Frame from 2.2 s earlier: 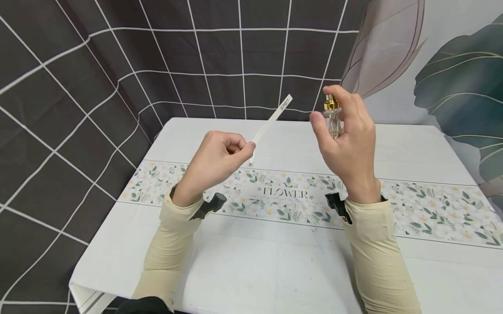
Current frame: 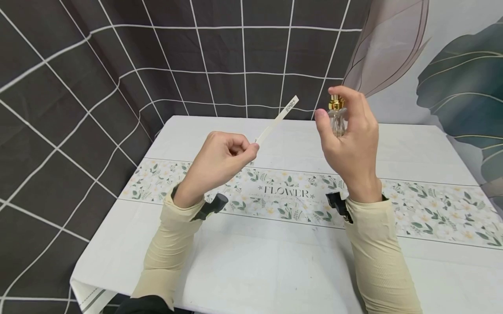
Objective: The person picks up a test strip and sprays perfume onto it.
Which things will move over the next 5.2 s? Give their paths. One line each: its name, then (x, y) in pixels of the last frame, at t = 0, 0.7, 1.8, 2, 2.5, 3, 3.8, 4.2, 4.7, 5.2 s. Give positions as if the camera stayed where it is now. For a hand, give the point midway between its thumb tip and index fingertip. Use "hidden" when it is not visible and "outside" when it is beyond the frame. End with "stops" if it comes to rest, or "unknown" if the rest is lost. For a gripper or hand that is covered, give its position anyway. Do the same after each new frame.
white paper test strip: (277, 120) (276, 120) (274, 119) (273, 119) (273, 120) (267, 107) (266, 103) (268, 112) (269, 127) (270, 141)
glass perfume bottle with gold sprayer: (337, 117) (338, 116) (336, 117) (335, 117) (335, 117) (338, 113) (343, 112) (345, 112) stops
left hand: (255, 156) (254, 156) (253, 155) (252, 155) (251, 155) (252, 143) (261, 130) (265, 135) (269, 146) (270, 158)
right hand: (330, 99) (331, 97) (329, 99) (328, 99) (329, 99) (335, 92) (340, 92) stops

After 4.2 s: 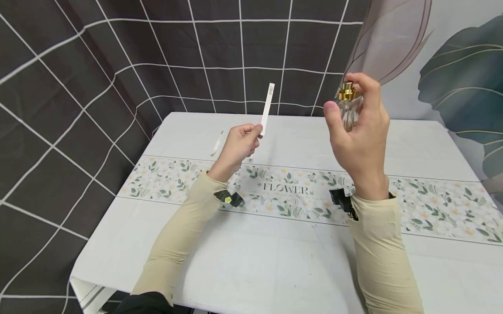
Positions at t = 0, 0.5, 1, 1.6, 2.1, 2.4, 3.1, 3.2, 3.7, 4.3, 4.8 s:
white paper test strip: (267, 108) (269, 124) (269, 138) (265, 146) stops
glass perfume bottle with gold sprayer: (347, 108) (349, 108) (350, 108) (345, 109) (329, 115) (323, 120) (319, 123) (319, 124) (314, 130) (310, 137) (309, 144)
left hand: (264, 132) (269, 143) (269, 155) (267, 158) (265, 158) (266, 157) (263, 146) (260, 142) (248, 126) stops
right hand: (344, 87) (345, 87) (346, 87) (342, 89) (324, 95) (320, 103) (317, 109) (316, 111) (312, 118) (310, 127) (310, 136)

